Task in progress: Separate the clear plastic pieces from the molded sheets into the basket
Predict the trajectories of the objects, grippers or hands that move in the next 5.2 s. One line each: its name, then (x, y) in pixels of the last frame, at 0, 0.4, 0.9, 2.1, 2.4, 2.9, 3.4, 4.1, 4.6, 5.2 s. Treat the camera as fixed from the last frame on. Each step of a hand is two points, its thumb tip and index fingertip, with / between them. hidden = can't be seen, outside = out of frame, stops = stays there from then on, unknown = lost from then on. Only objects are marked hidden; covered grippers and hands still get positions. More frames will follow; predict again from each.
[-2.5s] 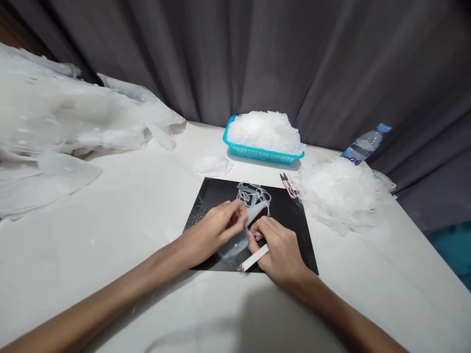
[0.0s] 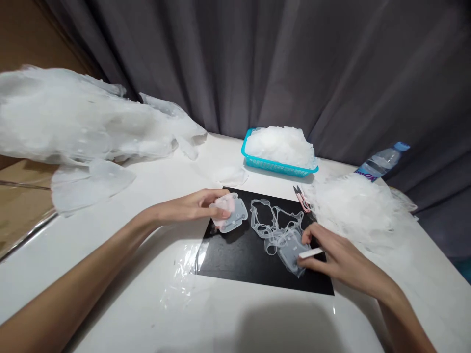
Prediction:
white craft knife: (311, 253) (295, 260) (285, 255) (309, 239) (318, 244) (315, 253) (310, 261) (306, 269) (311, 279) (296, 289)
clear plastic piece: (230, 212) (226, 172) (231, 176) stops
clear plastic piece: (294, 253) (281, 247) (275, 238) (275, 241) (272, 239) (271, 233) stops
stringy clear plastic sheet trim: (274, 224) (270, 220) (268, 216) (264, 211) (268, 209) (264, 210) stops
left hand: (232, 214)/(233, 218) (225, 172)/(222, 173) (234, 184)/(233, 176) (274, 253)/(277, 235) (263, 253)/(269, 230) (258, 254)/(269, 258) (254, 254)/(271, 261) (255, 255)/(264, 261) (255, 252)/(264, 261) (251, 247)/(265, 257)
right hand: (300, 254)/(306, 246) (286, 255)/(292, 253) (284, 248)/(282, 247) (319, 215)/(282, 234) (290, 246)/(286, 245) (284, 250)/(281, 250) (279, 256)/(276, 257) (277, 258)/(274, 260) (283, 260)/(279, 267) (272, 255)/(264, 246)

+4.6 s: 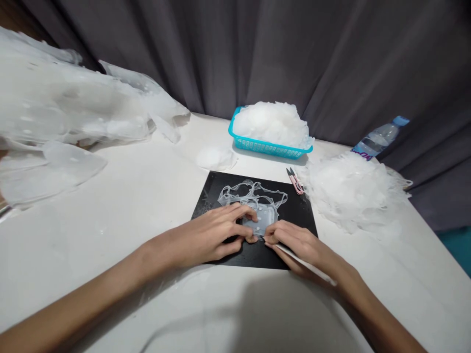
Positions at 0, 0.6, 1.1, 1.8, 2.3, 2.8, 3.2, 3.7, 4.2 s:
white craft knife: (302, 262) (286, 272) (282, 261) (327, 207) (319, 237) (298, 258) (270, 261) (278, 264) (320, 210)
clear plastic piece: (261, 219) (260, 216) (259, 209) (289, 191) (262, 217) (255, 207) (258, 211) (252, 213) (249, 219)
stringy clear plastic sheet trim: (252, 194) (252, 193) (252, 194) (248, 199) (253, 204) (259, 197) (256, 193) (257, 196) (263, 199)
left hand: (243, 238)/(253, 247) (239, 233)/(254, 243) (261, 218)/(251, 235) (244, 233)/(236, 240) (262, 220)/(259, 197) (262, 210)/(259, 210) (267, 218)/(264, 216) (261, 230)/(253, 216) (251, 233)/(254, 224)
right hand: (273, 244)/(269, 251) (262, 240)/(253, 231) (264, 229)/(254, 217) (307, 187)/(301, 187) (280, 218)/(270, 216) (287, 219)/(275, 209) (267, 226)/(271, 236) (266, 232)/(266, 237) (305, 198)/(307, 204)

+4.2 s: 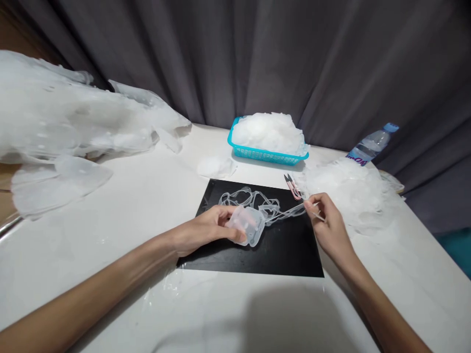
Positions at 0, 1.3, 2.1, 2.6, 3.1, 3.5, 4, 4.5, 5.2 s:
white craft knife: (316, 215) (282, 263) (296, 254) (273, 241) (402, 179) (342, 203) (276, 256) (282, 260) (281, 256)
clear plastic piece: (247, 226) (246, 234) (217, 202) (235, 219) (232, 217) (235, 218) (240, 226) (248, 238) (252, 235)
stringy clear plastic sheet trim: (261, 205) (250, 204) (259, 220) (264, 210) (371, 191) hidden hidden hidden hidden
left hand: (249, 239)/(252, 230) (261, 230)/(257, 235) (229, 187)/(224, 197) (248, 200)/(243, 211) (241, 195)/(236, 207) (245, 201)/(240, 208) (251, 211)/(248, 217) (258, 220)/(257, 226) (257, 243)/(260, 222)
right hand: (302, 203)/(304, 210) (266, 235)/(260, 215) (286, 220)/(285, 222) (265, 224)/(269, 201) (385, 165)/(379, 167) (343, 180)/(352, 169) (261, 223)/(258, 223) (264, 227)/(262, 238) (269, 224)/(265, 231)

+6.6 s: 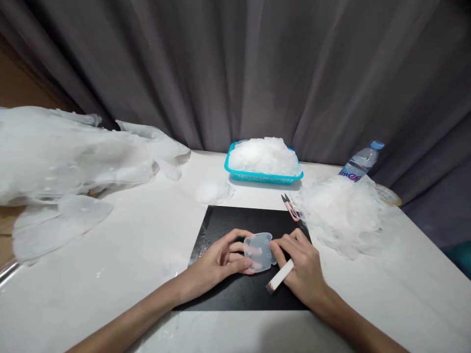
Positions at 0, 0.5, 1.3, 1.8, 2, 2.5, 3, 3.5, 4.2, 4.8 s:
white craft knife: (281, 275) (280, 281) (285, 283) (287, 296) (283, 292) (282, 293) (284, 306) (282, 302) (285, 294) (286, 302)
clear plastic piece: (258, 252) (257, 255) (260, 255) (258, 253) (257, 253) (252, 268) (255, 264) (253, 254) stops
left hand: (253, 259)/(255, 241) (254, 260)/(256, 244) (257, 261)/(259, 245) (256, 256)/(257, 242) (254, 253)/(256, 243) (255, 252)/(259, 254) (250, 261)/(260, 262) (248, 237)/(251, 245) (260, 279)/(264, 252) (246, 260)/(263, 254)
right hand: (274, 243)/(272, 253) (273, 247)/(267, 238) (280, 246)/(268, 233) (280, 253)/(271, 234) (276, 253)/(272, 233) (272, 256)/(268, 239) (275, 261)/(266, 260) (281, 262)/(262, 242) (273, 256)/(268, 261) (273, 260)/(269, 263)

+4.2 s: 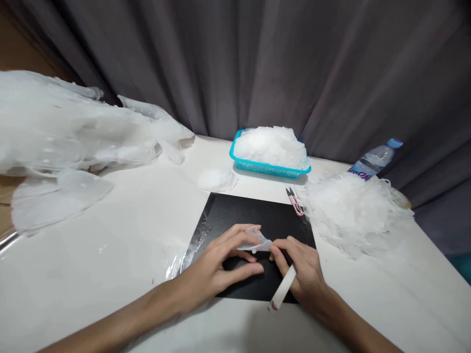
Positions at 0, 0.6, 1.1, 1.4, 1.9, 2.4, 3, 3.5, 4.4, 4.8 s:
white craft knife: (284, 286) (285, 294) (284, 293) (285, 299) (280, 291) (280, 285) (293, 224) (285, 160) (291, 155) (253, 199)
clear plastic piece: (216, 178) (216, 178) (216, 178) (216, 178) (216, 178) (216, 178) (216, 178) (216, 178) (216, 178) (191, 176)
clear plastic piece: (255, 241) (255, 243) (258, 247) (247, 241) (248, 252) (254, 248) (282, 199) (282, 150) (283, 145) hidden
left hand: (259, 269)/(265, 243) (247, 250)/(265, 245) (247, 245)/(261, 243) (252, 232)/(250, 240) (255, 241)/(248, 256) (255, 243)/(263, 243) (205, 195)/(208, 177) (201, 195)/(206, 180) (205, 187)/(205, 171) (185, 180)/(188, 180)
right hand: (274, 247)/(269, 252) (274, 252)/(269, 255) (273, 251)/(268, 251) (270, 259)/(266, 248) (267, 257)/(264, 250) (266, 254)/(267, 253) (293, 202)/(293, 206) (288, 155)/(288, 158) (295, 141)/(293, 156) (246, 179)/(255, 188)

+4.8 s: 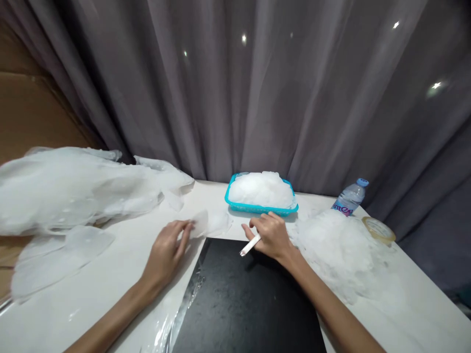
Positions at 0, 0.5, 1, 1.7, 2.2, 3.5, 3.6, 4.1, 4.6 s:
white craft knife: (251, 244) (248, 260) (247, 277) (243, 289) (236, 292) (244, 282) (243, 280) (241, 287) (246, 278)
clear plastic piece: (196, 225) (222, 249) (233, 258) (232, 264) (226, 274) (228, 255) (224, 255) (223, 263) (224, 256)
left hand: (191, 231)/(193, 229) (215, 241)/(216, 244) (228, 260)/(232, 258) (220, 262)/(233, 256) (228, 260)/(230, 253) (216, 249)/(214, 247) (217, 251)/(217, 244) (221, 255)/(222, 259) (217, 248)/(217, 254)
right hand: (244, 225)/(253, 232) (226, 259)/(235, 243) (233, 259)/(234, 236) (244, 255)/(236, 254) (233, 258)/(228, 255) (231, 259)/(236, 257) (234, 254)/(238, 259) (236, 255)/(230, 253) (235, 253)/(235, 249)

